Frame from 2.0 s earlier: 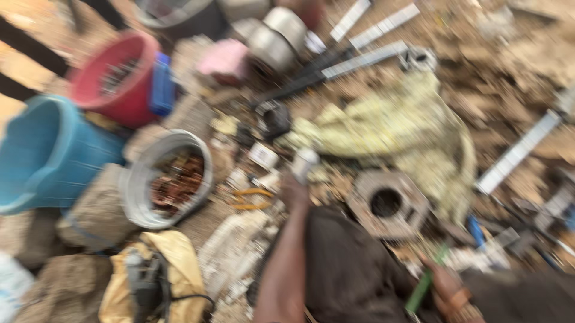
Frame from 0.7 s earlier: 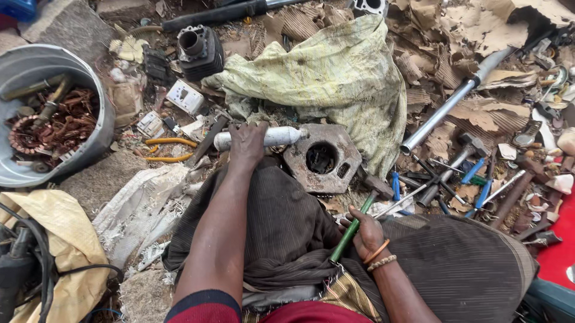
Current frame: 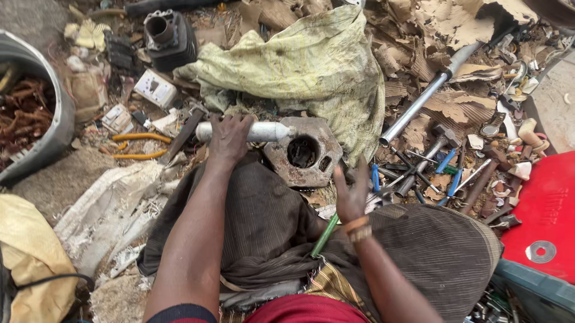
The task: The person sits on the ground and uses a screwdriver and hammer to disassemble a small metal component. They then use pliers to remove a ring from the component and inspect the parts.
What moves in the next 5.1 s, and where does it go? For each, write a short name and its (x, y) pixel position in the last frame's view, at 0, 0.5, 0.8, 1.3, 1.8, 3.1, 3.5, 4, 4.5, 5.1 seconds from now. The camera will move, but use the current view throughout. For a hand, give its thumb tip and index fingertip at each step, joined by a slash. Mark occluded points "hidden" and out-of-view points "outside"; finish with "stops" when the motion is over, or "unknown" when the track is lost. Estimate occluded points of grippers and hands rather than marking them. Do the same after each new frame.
white metal gas cylinder: (244, 132) (249, 129) (255, 131) (256, 130) (231, 120) (244, 123) (241, 119) (239, 119) (240, 122) outside
left hand: (238, 134)/(249, 122) (242, 133)/(251, 117) (235, 133)/(252, 123) (241, 136)/(255, 120) (227, 121)/(223, 104) (236, 127)/(242, 110) (238, 124)/(239, 103) (236, 127)/(238, 103) (234, 124)/(238, 104) outside
right hand: (333, 170)/(365, 157) (301, 116)/(321, 109) (333, 94)/(328, 106) (318, 99)/(308, 107) (337, 89)/(341, 86) (303, 76)/(267, 84) (290, 97)/(273, 92) (286, 99)/(271, 93) (301, 147)/(284, 145) (339, 174)/(319, 171)

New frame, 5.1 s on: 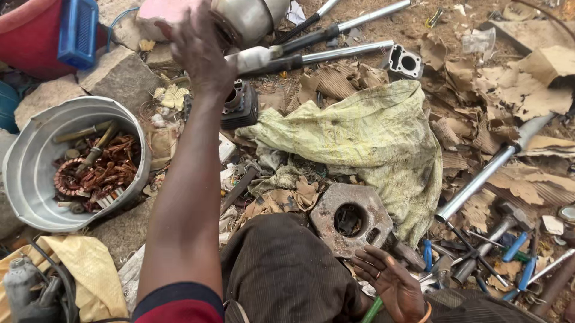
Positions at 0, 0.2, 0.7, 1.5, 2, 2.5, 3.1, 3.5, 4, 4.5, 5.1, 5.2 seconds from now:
white metal gas cylinder: (241, 62) (218, 70) stops
small metal valve fitting: hidden hidden hidden hidden hidden hidden hidden hidden hidden (460, 170) (397, 247) (391, 251)
left hand: (243, 56)/(203, 12) (262, 127)/(243, 107) (284, 275)/(279, 255) (329, 231)/(337, 213) (327, 233)/(335, 214) (323, 237)/(331, 217) (323, 172)/(320, 166) (319, 155)/(314, 149) (313, 152)/(310, 148) (316, 164)/(311, 159) (331, 288)/(329, 277) outside
right hand: (389, 258)/(366, 250) (383, 259)/(364, 263) (367, 286)/(363, 274) (315, 315)/(310, 288) (307, 319)/(304, 287) outside/(284, 308) (447, 146)/(449, 145) (421, 109)/(426, 108) (422, 94)/(430, 98) (470, 172)/(472, 169) (402, 248)/(400, 242) (402, 248)/(401, 243)

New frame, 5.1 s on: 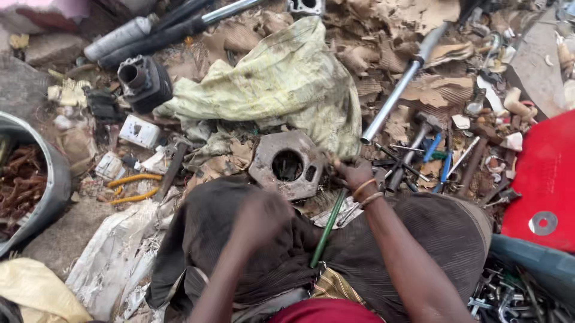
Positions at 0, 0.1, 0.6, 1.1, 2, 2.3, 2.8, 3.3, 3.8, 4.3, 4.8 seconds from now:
small metal valve fitting: (334, 161) (331, 167) (340, 163) (328, 162) (290, 168) (293, 165) (293, 169) (293, 168) (290, 175) (297, 178) (293, 185)
green-handled screwdriver: (426, 153) (426, 153) (426, 153) (426, 153) (426, 153) (426, 153) (426, 153) (437, 156) (448, 159) (315, 186) (299, 181)
left hand: (280, 209)/(277, 202) (291, 278)/(289, 262) outside/(226, 322) (301, 193)/(298, 181) (305, 174)/(287, 156) (307, 168)/(291, 153) (286, 157)/(298, 152) (282, 155)/(298, 153) (279, 164)/(292, 163) (291, 164)/(304, 168) (287, 165)/(304, 179)
right hand: (338, 160)/(336, 157) (339, 161)/(338, 158) (351, 157)/(342, 157) (345, 165)/(333, 168) (334, 195)/(347, 201) (336, 204)/(351, 211) (351, 172)/(368, 159) (416, 161)/(417, 149) (424, 150)/(419, 152) (308, 187)/(307, 187) (304, 192)/(304, 176)

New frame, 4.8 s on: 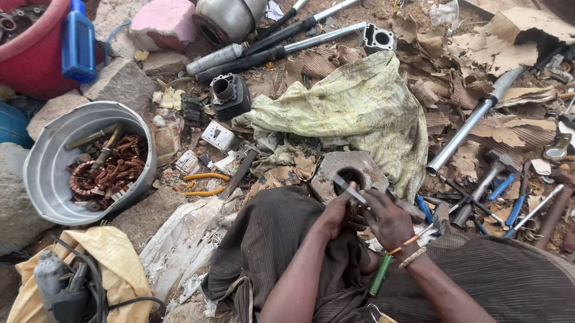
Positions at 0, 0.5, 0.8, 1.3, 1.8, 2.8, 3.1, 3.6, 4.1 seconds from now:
small metal valve fitting: (354, 205) (343, 207) (341, 204) (339, 195) (347, 196) (341, 190) stops
green-handled screwdriver: (363, 200) (347, 201) (346, 199) (380, 213) (391, 201) (386, 230) (385, 234) (389, 222) (403, 236)
left hand: (351, 183)/(366, 200) (346, 186)/(355, 195) (340, 185)/(348, 189) (339, 179)/(342, 185) (347, 177)/(349, 185) (327, 173)/(337, 179) (338, 175)/(345, 176) (336, 174)/(343, 179) (343, 176)/(346, 177)
right hand: (365, 213)/(366, 196) (362, 218)/(350, 194) (350, 217)/(343, 187) (381, 230)/(388, 217) (389, 220)/(395, 203) (391, 244)/(392, 231) (387, 245)/(391, 233) (390, 235)/(396, 224) (405, 247)/(409, 237)

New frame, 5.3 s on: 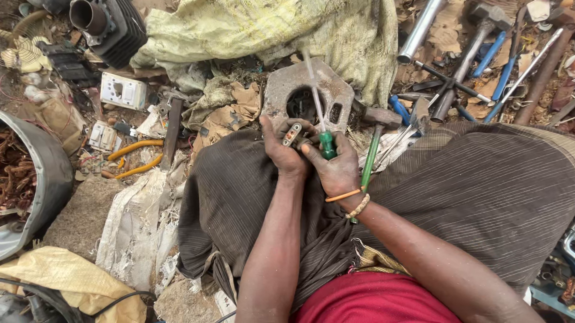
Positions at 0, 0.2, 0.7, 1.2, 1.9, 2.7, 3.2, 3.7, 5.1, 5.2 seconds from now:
small metal valve fitting: (293, 135) (285, 130) (283, 119) (278, 126) (279, 124) (283, 124) (290, 120) (292, 125) (300, 129) (300, 128)
green-handled screwdriver: (323, 126) (324, 144) (333, 159) (339, 189) (339, 179) (340, 186) (346, 176) (356, 168) (317, 96) (323, 87)
left hand: (259, 121)/(301, 124) (248, 118)/(290, 117) (258, 108)/(287, 108) (244, 118)/(277, 114) (248, 117)/(280, 113) (257, 115)/(285, 113) (268, 109)/(294, 113) (268, 113)/(294, 112) (276, 116)/(295, 112) (276, 117)/(295, 112)
right hand: (305, 148)/(316, 145) (316, 165)/(328, 162) (337, 177)/(343, 163) (344, 204)/(345, 185) (347, 201)/(344, 181) (353, 190)/(341, 183) (350, 196)/(348, 175) (362, 181)/(366, 155) (306, 108)/(310, 87) (304, 108)/(306, 92)

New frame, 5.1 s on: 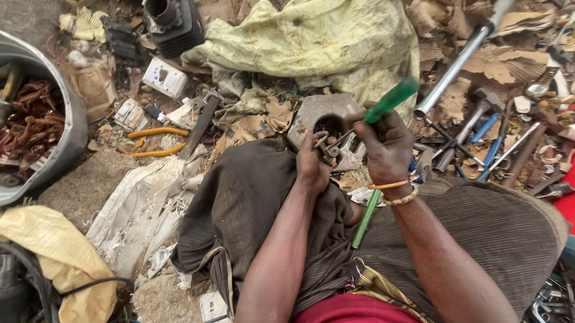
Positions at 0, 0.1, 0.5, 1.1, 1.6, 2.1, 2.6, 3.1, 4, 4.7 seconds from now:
small metal valve fitting: (324, 148) (325, 148) (324, 149) (327, 145) (324, 145) (338, 145) (338, 144) (338, 143) (333, 141) (320, 136)
green-handled screwdriver: (368, 118) (375, 112) (373, 122) (376, 124) (339, 134) (368, 123) (244, 163) (366, 143) (403, 147) (368, 212)
left hand: (306, 132)/(324, 132) (306, 132)/(324, 132) (302, 133)/(324, 133) (302, 129)/(326, 132) (304, 128)/(327, 133) (324, 126)/(342, 135) (357, 121)/(360, 113) (326, 125)/(335, 122) (326, 123)/(332, 135) (297, 121)/(317, 130)
right hand: (357, 126)/(364, 110) (354, 126)/(358, 113) (347, 134)/(350, 121) (341, 136)/(345, 123) (333, 145)/(341, 148) (345, 140)/(347, 140) (227, 185)/(232, 179) (350, 155)/(349, 162) (394, 157)/(392, 150) (371, 232)/(373, 208)

